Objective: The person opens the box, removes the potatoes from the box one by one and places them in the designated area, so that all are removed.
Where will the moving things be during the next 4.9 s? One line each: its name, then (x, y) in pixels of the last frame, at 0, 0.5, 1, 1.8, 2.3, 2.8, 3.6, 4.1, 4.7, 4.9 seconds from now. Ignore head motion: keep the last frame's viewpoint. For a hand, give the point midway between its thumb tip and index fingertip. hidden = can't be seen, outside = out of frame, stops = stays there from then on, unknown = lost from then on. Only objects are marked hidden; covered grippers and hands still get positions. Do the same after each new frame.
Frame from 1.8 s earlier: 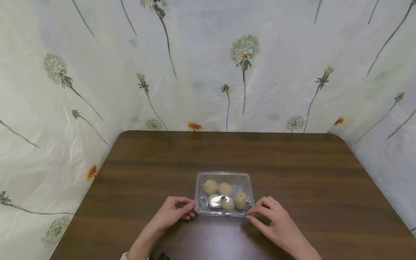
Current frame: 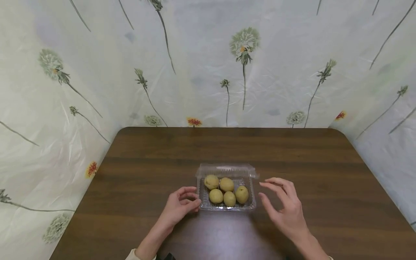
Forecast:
small yellow potato: (242, 194) (242, 194) (242, 194) (240, 193) (240, 193) (238, 193) (239, 191) (246, 186) (247, 188) (249, 187)
right hand: (266, 188) (269, 190) (258, 191) (245, 188) (244, 189) (242, 190) (245, 189) (252, 183) (255, 184) (257, 183)

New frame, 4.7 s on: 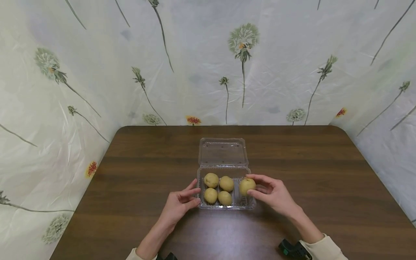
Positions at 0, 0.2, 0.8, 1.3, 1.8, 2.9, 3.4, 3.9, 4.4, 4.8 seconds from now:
small yellow potato: (247, 187) (249, 186) (256, 180) (261, 175) (263, 173) (265, 172) stops
right hand: (255, 183) (256, 181) (263, 173) (268, 169) (271, 166) (272, 165) stops

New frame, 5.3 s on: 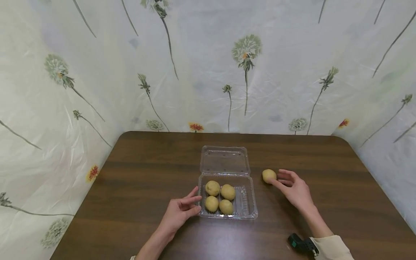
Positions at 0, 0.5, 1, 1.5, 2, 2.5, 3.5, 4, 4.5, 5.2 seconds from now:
right hand: (282, 173) (283, 181) (275, 186) (266, 190) (260, 191) (255, 190) (240, 196) (234, 201) (233, 202) (228, 203)

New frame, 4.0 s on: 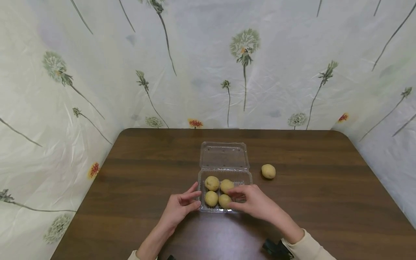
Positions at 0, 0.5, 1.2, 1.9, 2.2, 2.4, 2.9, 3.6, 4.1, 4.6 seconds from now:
small yellow potato: (225, 201) (225, 201) (223, 201) (223, 200) (224, 198) (224, 198) (227, 197) (232, 194) (236, 194) (242, 193)
right hand: (234, 196) (232, 197) (227, 198) (229, 197) (230, 194) (230, 194) (233, 192) (240, 189) (244, 189) (250, 188)

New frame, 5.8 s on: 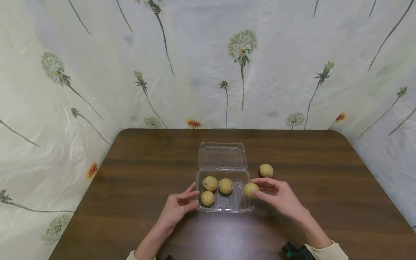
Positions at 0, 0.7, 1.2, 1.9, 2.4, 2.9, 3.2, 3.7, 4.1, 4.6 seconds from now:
small yellow potato: (252, 191) (260, 189) (266, 189) (273, 186) (277, 184) (279, 181) (281, 179) (281, 177) (281, 176) (281, 173)
right hand: (258, 185) (268, 183) (274, 183) (281, 180) (285, 178) (286, 175) (287, 173) (287, 171) (288, 170) (287, 167)

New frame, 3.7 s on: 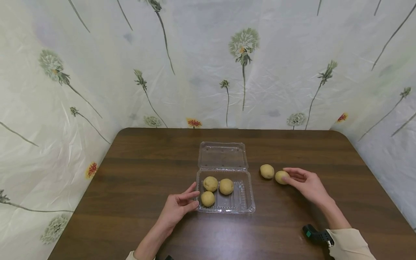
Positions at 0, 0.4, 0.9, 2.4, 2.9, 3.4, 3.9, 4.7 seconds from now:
right hand: (288, 172) (289, 170) (288, 167) (291, 167) (297, 172) (295, 180) (290, 184) (282, 185)

